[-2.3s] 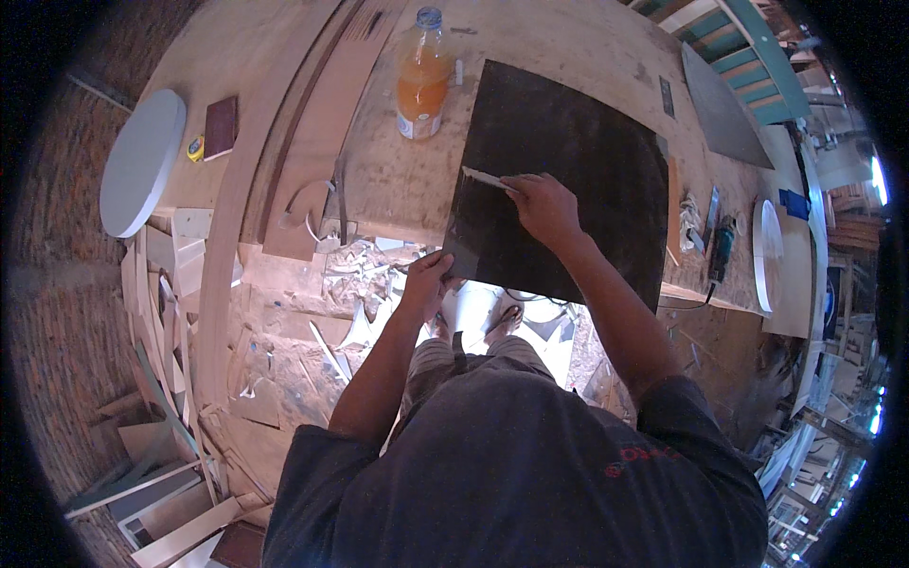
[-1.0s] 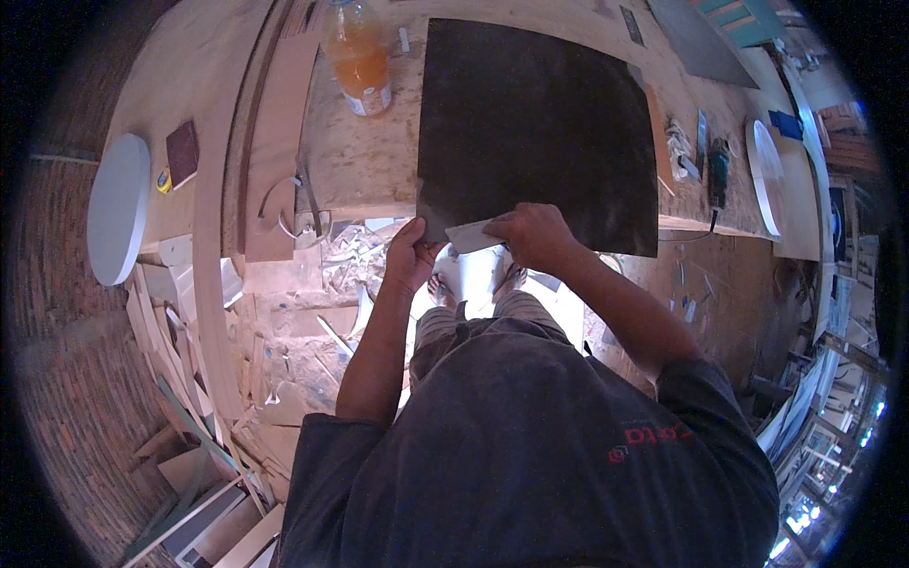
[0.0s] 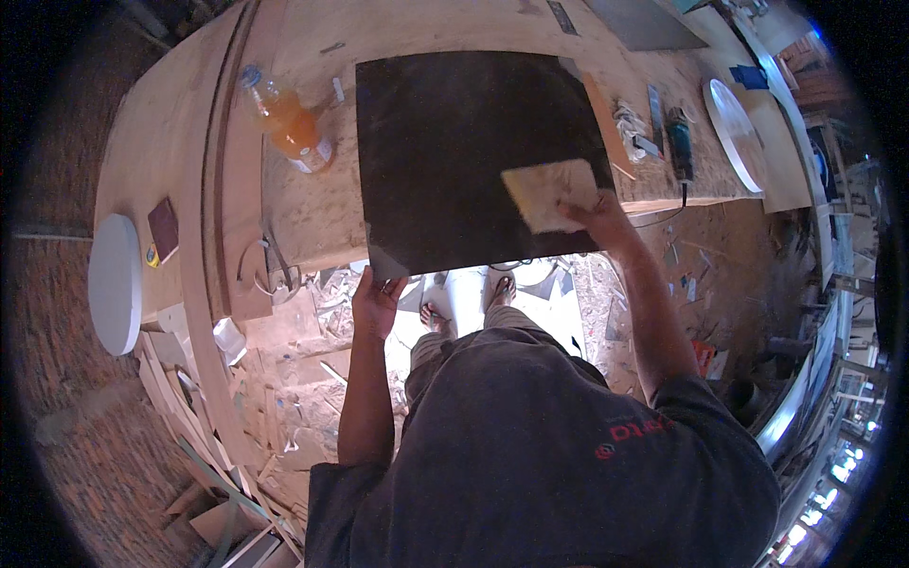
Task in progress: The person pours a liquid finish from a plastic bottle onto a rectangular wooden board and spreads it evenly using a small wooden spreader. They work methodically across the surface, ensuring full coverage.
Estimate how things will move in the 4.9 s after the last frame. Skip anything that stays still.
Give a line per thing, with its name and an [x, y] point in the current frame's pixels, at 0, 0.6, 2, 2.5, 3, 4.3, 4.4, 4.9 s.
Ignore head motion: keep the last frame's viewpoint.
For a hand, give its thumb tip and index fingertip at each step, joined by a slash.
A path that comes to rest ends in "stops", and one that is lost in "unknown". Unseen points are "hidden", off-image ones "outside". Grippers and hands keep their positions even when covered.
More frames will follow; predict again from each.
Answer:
small flat wooden spreader: [548, 195] [551, 175] [590, 158] [581, 156] [595, 208] [573, 157] [575, 152] [572, 177]
left hand: [366, 268]/[380, 260] [366, 266]/[378, 261] [363, 264]/[372, 259] [362, 268]/[371, 264] [364, 268]/[375, 263] [346, 276]/[355, 271] stops
right hand: [558, 211]/[555, 208] [577, 188]/[565, 178] [609, 168]/[604, 160] [604, 163]/[592, 154] [627, 210]/[608, 204] [592, 169]/[587, 161] [590, 164]/[585, 155] [597, 186]/[585, 180]

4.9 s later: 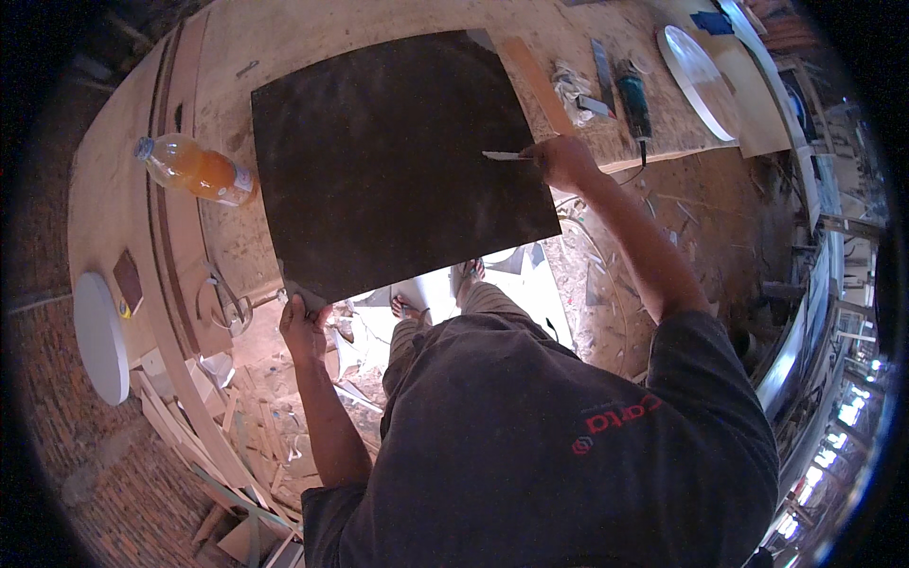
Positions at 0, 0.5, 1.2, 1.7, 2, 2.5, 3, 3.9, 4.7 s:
small flat wooden spreader: [507, 155] [495, 203] [498, 255] [531, 188] [525, 178] [530, 213] [532, 232] [439, 175] [307, 158]
left hand: [294, 296]/[303, 291] [297, 294]/[305, 284] [297, 291]/[305, 282] [292, 292]/[302, 286] [295, 294]/[305, 289] [298, 293]/[307, 286] [295, 292]/[305, 284] [333, 288]/[349, 285] [363, 297]/[379, 298]
right hand: [537, 161]/[523, 156] [529, 220]/[513, 207] [529, 262]/[517, 255] [553, 197]/[547, 187] [545, 189]/[538, 177] [560, 213]/[547, 208] [559, 235]/[547, 229] [455, 186]/[458, 181] [331, 151]/[323, 147]

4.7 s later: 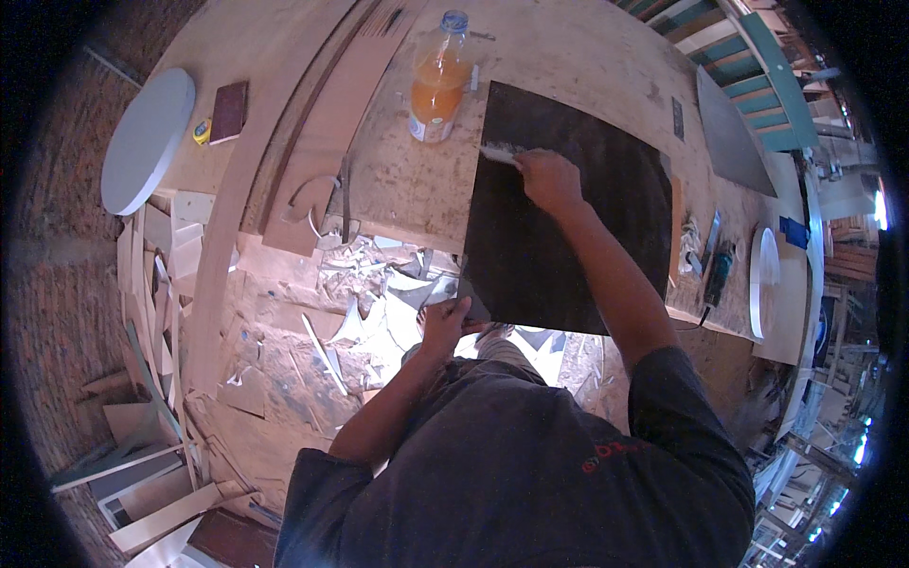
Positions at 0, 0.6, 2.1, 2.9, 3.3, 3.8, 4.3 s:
small flat wooden spreader: [501, 153] [496, 174] [533, 338] [626, 212] [578, 145] [572, 147] [545, 297]
left hand: [466, 297]/[475, 306] [466, 297]/[475, 303] [459, 292]/[468, 297] [451, 292]/[458, 282] [446, 296]/[452, 285] [448, 298]/[453, 288] [458, 290]/[462, 282]
right hand: [528, 166]/[519, 156] [526, 190]/[515, 181] [557, 343]/[546, 334] [631, 227]/[632, 218] [599, 163]/[591, 150] [595, 169]/[587, 160] [568, 314]/[560, 300]

